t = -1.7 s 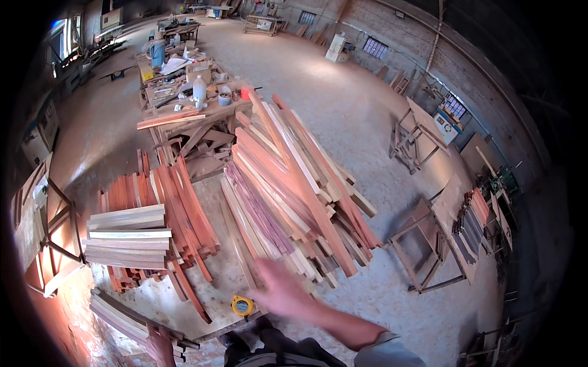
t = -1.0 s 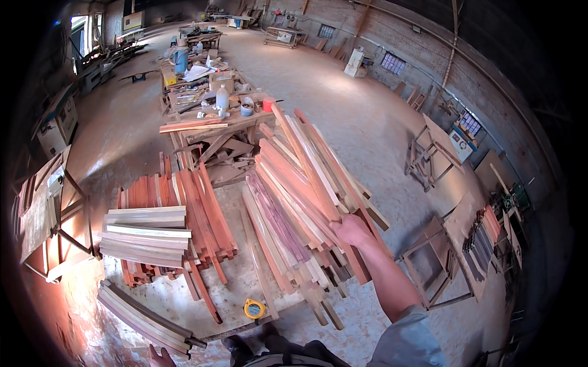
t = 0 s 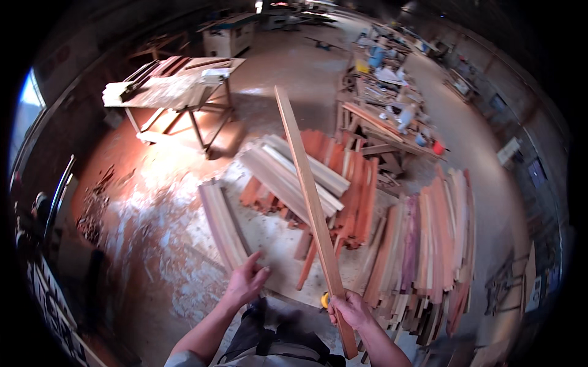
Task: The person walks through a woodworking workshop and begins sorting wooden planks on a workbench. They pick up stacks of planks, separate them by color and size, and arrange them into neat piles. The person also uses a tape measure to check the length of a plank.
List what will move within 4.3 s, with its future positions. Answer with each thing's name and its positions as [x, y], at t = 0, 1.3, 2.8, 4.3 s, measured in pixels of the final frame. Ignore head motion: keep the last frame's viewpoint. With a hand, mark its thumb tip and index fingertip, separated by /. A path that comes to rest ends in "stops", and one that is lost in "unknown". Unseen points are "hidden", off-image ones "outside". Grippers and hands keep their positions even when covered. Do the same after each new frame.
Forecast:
long salmon-brown wooden strip: [314, 206] [197, 237] [203, 239] [202, 222]
left hand: [266, 270]/[258, 254] [212, 260]/[207, 251] [219, 268]/[226, 264] [198, 258]/[189, 252]
right hand: [332, 298]/[332, 305] [336, 294]/[340, 284] [351, 306]/[352, 301] [444, 259]/[454, 260]

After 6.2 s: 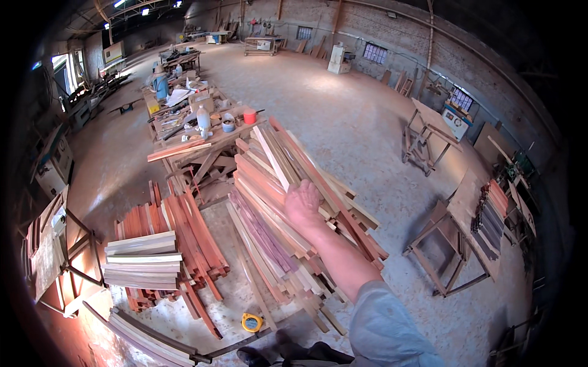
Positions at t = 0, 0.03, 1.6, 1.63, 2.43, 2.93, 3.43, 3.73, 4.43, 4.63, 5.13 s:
pair of short pale planks: [277, 160] [277, 160] [164, 326] [164, 327] [143, 328] [146, 329] [146, 327] [152, 328] stops
left hand: outside outside [184, 338]/[186, 332] [186, 340]/[187, 335] [170, 343]/[170, 341] [186, 364]/[171, 364] [190, 365]/[174, 363] [191, 365]/[175, 362] outside/[175, 363] outside [180, 363]/[170, 362]
right hand: [295, 196]/[297, 192] [295, 197]/[297, 191] [223, 352]/[214, 348] [223, 352]/[214, 347] [201, 352]/[193, 339] [191, 350]/[182, 336] [192, 349]/[182, 336] [193, 348]/[183, 336] [196, 344]/[190, 341] [197, 344]/[192, 337] [305, 209]/[316, 199]

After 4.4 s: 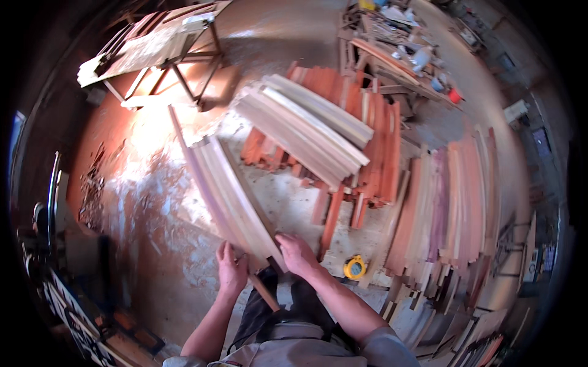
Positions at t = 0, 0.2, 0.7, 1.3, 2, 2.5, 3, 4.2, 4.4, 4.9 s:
bundle of tan wooden planks: hidden hidden [497, 203] [488, 189] [470, 181] [279, 197] [231, 209] [231, 220] stops
long reddish wooden plank: [493, 202] [493, 202] [493, 202] [491, 207] [465, 200] [284, 208] [240, 219] stops
left hand: [241, 259]/[229, 242] [219, 244]/[226, 246] [231, 243]/[219, 233] [233, 246]/[223, 239] [231, 250]/[209, 234] [309, 247]/[298, 225] [258, 238]/[260, 233] [251, 242]/[250, 240] stops
right hand: [282, 245]/[277, 236] [291, 251]/[290, 239] [481, 228]/[487, 227] [481, 213]/[491, 213] [477, 220]/[460, 212] [312, 265]/[313, 234] [274, 268]/[284, 235] [284, 256]/[283, 247] [282, 258]/[286, 240] [275, 260]/[276, 245]

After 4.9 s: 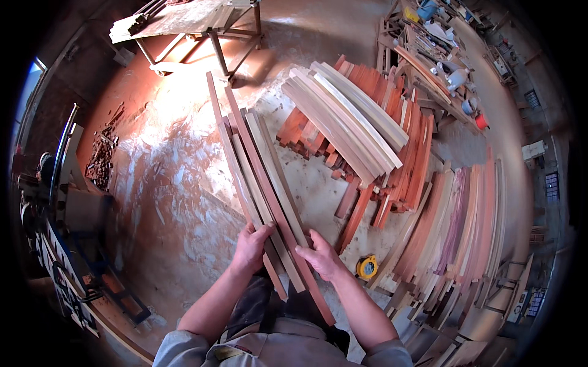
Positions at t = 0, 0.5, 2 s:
long reddish wooden plank: [273, 197] [273, 199] [275, 182]
left hand: [272, 225]/[274, 220] [274, 224]/[273, 218] [270, 224]/[245, 207]
right hand: [296, 247]/[297, 232] [287, 263]/[305, 230] [314, 299]/[316, 305]

